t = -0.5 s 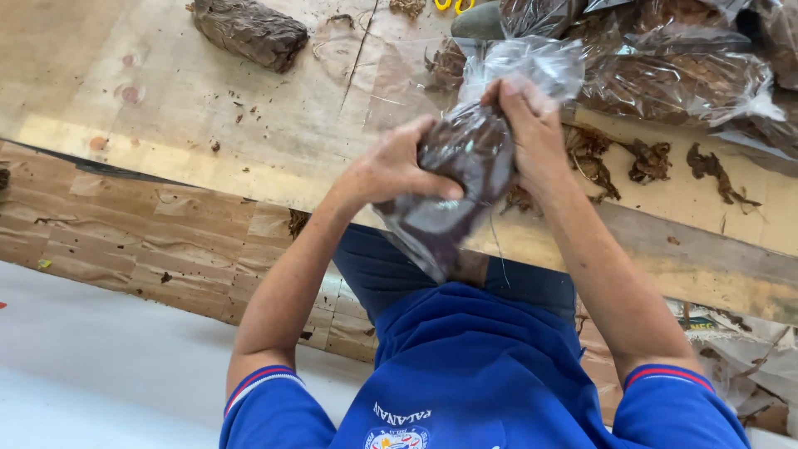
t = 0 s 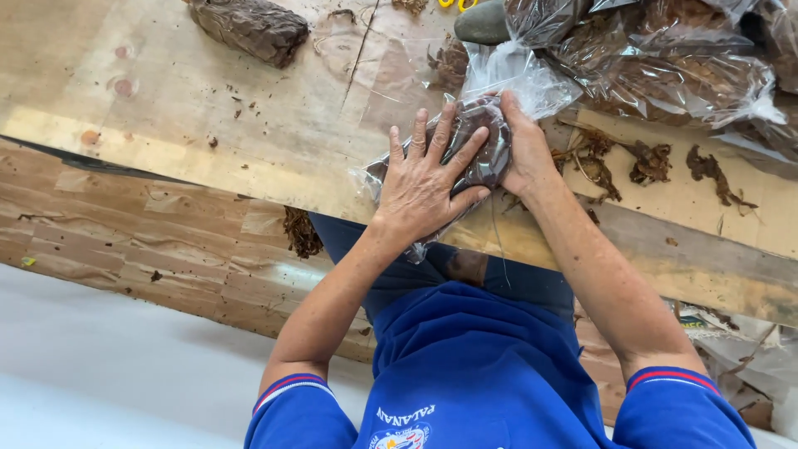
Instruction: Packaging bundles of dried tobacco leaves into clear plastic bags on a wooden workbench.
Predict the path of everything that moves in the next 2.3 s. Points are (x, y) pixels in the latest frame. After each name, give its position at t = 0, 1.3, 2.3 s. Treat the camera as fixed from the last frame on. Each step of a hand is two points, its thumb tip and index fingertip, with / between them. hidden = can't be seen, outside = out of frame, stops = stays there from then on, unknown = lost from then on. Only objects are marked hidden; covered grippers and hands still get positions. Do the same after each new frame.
tobacco bundle in clear plastic bag: (446, 168) (485, 109) outside
left hand: (490, 193)/(486, 130) outside (511, 52)/(515, 27)
right hand: (505, 95)/(477, 101) (458, 42)/(439, 79) outside

